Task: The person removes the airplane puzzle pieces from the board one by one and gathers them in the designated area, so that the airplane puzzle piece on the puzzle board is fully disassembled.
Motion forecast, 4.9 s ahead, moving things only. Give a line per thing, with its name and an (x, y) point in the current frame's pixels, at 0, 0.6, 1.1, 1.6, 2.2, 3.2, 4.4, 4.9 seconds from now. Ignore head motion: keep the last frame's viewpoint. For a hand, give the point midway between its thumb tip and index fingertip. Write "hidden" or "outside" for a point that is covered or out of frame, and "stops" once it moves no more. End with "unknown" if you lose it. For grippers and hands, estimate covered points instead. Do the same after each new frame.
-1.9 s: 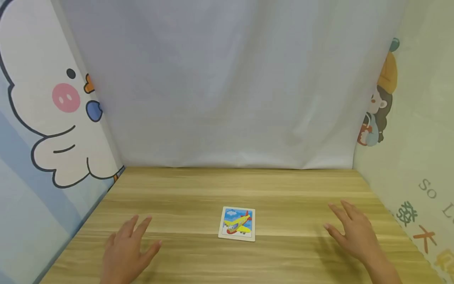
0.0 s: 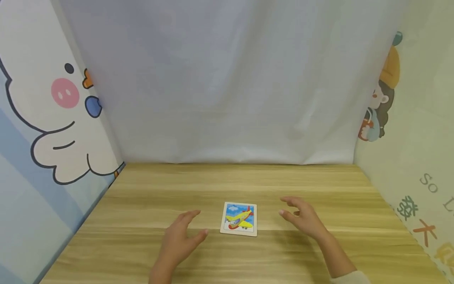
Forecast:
left hand: (203, 216) (214, 216) (225, 214) (234, 221) (238, 228) stops
right hand: (274, 201) (257, 201) (247, 197) (239, 196) (231, 197) (229, 205) (228, 204) (230, 196)

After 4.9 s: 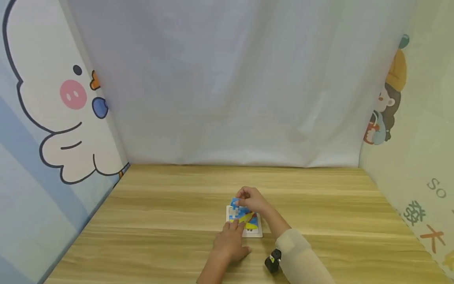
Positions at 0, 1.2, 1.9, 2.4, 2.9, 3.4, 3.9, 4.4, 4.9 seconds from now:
blue puzzle piece with white cloud: (235, 203) (264, 205) (270, 206) stops
right hand: (233, 198) (262, 198) (266, 199) (267, 198) (267, 197) (259, 199) (246, 200) (240, 208) (240, 209)

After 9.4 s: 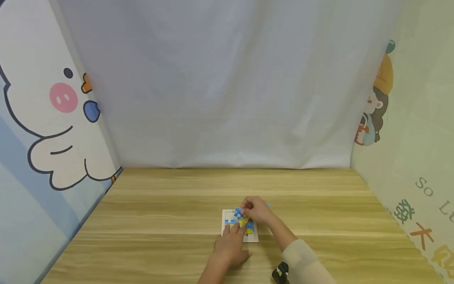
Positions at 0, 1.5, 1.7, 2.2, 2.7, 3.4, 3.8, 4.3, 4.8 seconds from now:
blue sky puzzle piece: (239, 212) (262, 210) (266, 209) (276, 208) (278, 208) stops
left hand: (244, 235) (253, 236) stops
right hand: (238, 206) (260, 204) (265, 204) (274, 202) (276, 202) (277, 202) (276, 202) (276, 200) (273, 200)

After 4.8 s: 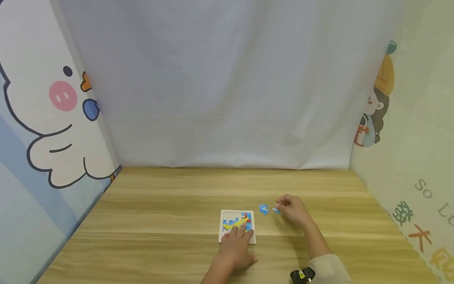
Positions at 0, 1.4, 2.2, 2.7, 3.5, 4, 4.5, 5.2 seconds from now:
puzzle piece with red and yellow airplane tail: (246, 218) (246, 218) (246, 217) (247, 216) (247, 212) (251, 213) (261, 213) (280, 212)
right hand: (271, 201) (244, 214) (243, 214) (243, 213) (245, 206) (249, 206) (258, 206) (275, 203)

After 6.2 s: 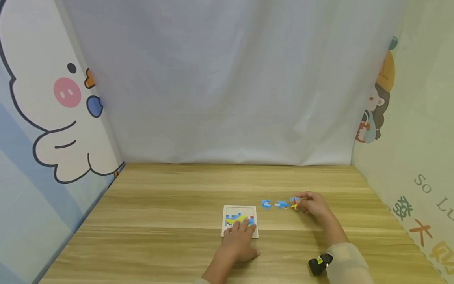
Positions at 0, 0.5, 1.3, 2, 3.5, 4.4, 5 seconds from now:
right hand: (290, 195) (293, 198) (292, 199) (281, 201) (234, 208) (230, 216) (231, 213)

